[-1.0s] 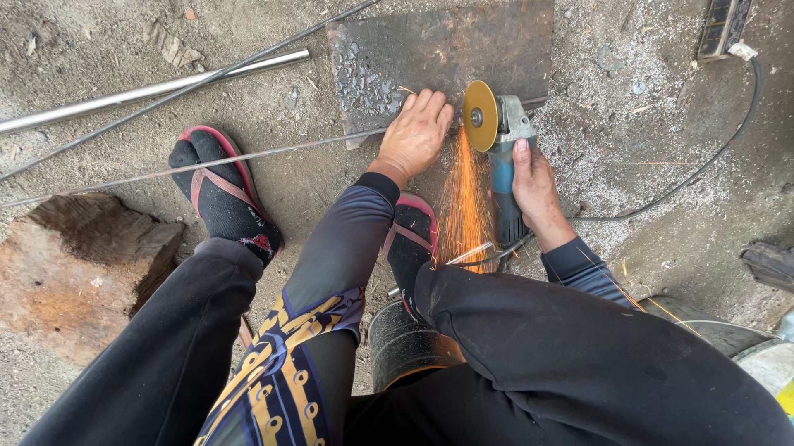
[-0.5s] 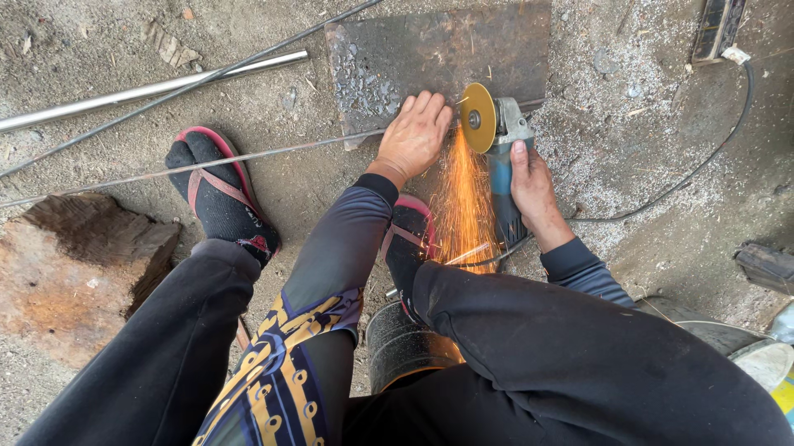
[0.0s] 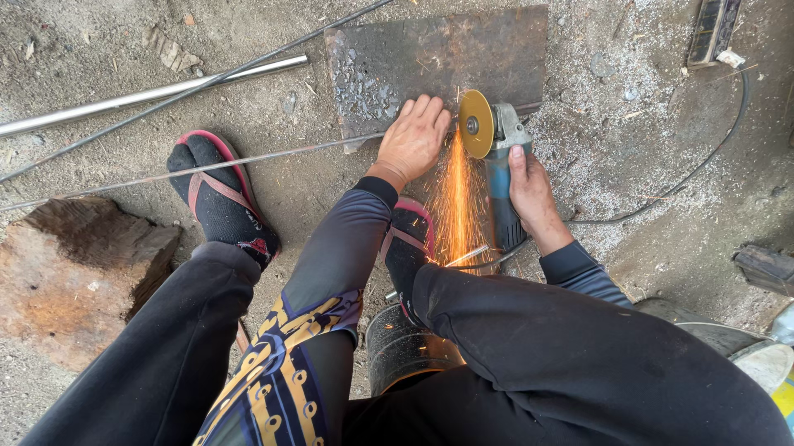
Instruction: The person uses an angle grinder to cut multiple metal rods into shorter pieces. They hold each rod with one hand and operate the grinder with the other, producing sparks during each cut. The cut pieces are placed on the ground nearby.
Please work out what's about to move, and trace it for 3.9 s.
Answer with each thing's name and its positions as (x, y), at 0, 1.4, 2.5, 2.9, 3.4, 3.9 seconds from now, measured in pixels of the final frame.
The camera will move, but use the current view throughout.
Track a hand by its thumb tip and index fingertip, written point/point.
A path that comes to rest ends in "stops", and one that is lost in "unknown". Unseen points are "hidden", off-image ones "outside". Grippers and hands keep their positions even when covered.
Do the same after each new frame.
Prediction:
blue angle grinder with yellow disc: (500, 162) (500, 164) (523, 137) (546, 157) (562, 166) (563, 167)
long thin metal rod: (267, 156) (263, 155) (211, 152) (230, 142) (268, 145) (274, 145)
left hand: (438, 132)/(440, 120) (439, 131)/(441, 118) (357, 137)/(361, 121) (387, 132)/(403, 114) (419, 134)/(437, 117) (428, 133)/(445, 115)
right hand: (519, 150)/(505, 152) (518, 149)/(504, 160) (568, 121)/(518, 123) (593, 149)/(540, 145) (612, 162)/(560, 153) (615, 163)/(557, 155)

